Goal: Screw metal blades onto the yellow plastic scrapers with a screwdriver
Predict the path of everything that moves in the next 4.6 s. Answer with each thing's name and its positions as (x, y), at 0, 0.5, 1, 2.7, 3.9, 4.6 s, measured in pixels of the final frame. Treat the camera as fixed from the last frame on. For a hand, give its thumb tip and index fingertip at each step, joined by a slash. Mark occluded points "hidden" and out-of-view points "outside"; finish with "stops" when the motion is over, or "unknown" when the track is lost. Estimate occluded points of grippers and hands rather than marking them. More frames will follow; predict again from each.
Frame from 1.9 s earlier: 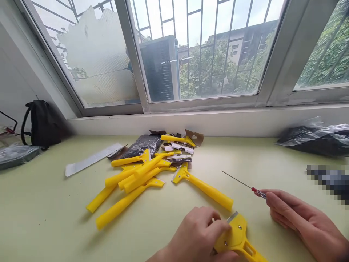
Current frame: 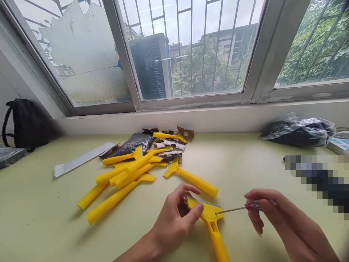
yellow plastic scraper: (215, 234) (207, 233) stops
small screwdriver: (248, 207) (242, 209) (241, 209) (242, 214) stops
left hand: (204, 204)/(199, 196) (210, 210)/(207, 203) (211, 211)/(206, 207) (209, 210)/(205, 206) (210, 212)/(206, 204) (209, 209)/(204, 202)
right hand: (262, 203)/(248, 198) (243, 210)/(248, 219) (243, 211)/(240, 213) (245, 212)/(241, 212) (239, 209)/(237, 211) (236, 213)/(239, 218)

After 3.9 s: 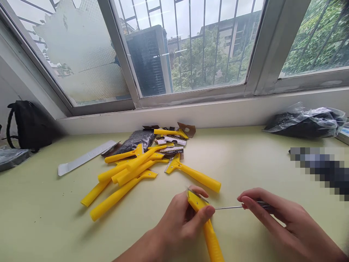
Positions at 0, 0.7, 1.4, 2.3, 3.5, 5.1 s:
small screwdriver: (244, 207) (243, 208) (240, 202) (240, 200) (238, 203) (243, 205)
left hand: (213, 206)/(208, 199) (212, 203)/(206, 197) (209, 198)/(204, 193) (204, 192)/(201, 189) (205, 192)/(200, 189) (213, 205)/(207, 199)
right hand: (243, 203)/(240, 205) (240, 207)/(243, 212) (240, 205)/(239, 203) (240, 203)/(238, 203) (239, 208)/(234, 205) (245, 204)/(243, 208)

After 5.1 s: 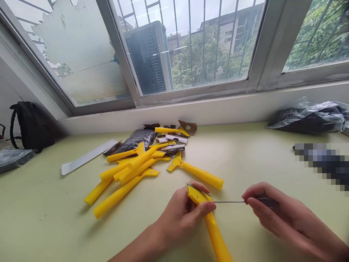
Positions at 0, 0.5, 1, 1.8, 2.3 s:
right hand: (249, 201)/(246, 205) (248, 198)/(247, 206) (248, 202)/(255, 218) unknown

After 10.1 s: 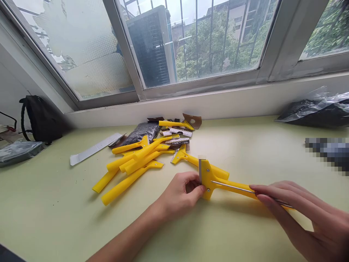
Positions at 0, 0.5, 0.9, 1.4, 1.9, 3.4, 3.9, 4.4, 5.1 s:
yellow plastic scraper: (232, 187) (237, 194) (235, 197) (236, 198) (240, 211) (242, 228) (245, 235) (257, 250) (258, 250)
small screwdriver: hidden (253, 183) (253, 183) (252, 184) (255, 186) hidden hidden hidden (237, 193)
left hand: (208, 189)/(211, 191) (210, 194)/(216, 194) (223, 210)/(216, 198) (218, 205)/(214, 198) (208, 197)/(213, 200) (212, 205)/(215, 208) (217, 211)/(219, 215) (227, 224)/(222, 225) (224, 222)/(222, 223)

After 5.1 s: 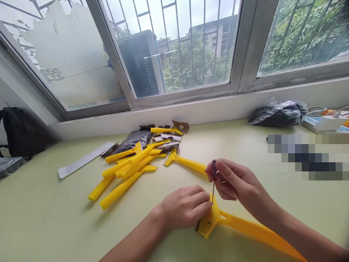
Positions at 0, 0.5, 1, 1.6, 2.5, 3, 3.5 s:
yellow plastic scraper: (233, 222) (235, 223) (235, 222) (234, 221) (236, 220) (233, 204) (224, 208)
small screwdriver: (214, 178) (215, 180) (219, 181) (220, 182) (222, 181) (225, 174) (221, 180)
left hand: (209, 206)/(208, 208) (210, 206)/(209, 210) (209, 207)/(208, 211) (210, 208)/(208, 211) (205, 200)/(203, 203) (206, 201)/(213, 202) (211, 190)/(213, 201)
right hand: (217, 161)/(211, 174) (218, 165)/(213, 172) (219, 165)/(217, 172) (218, 164)/(224, 173) (222, 165)/(223, 174) (232, 159)/(231, 165) (228, 168)/(227, 173)

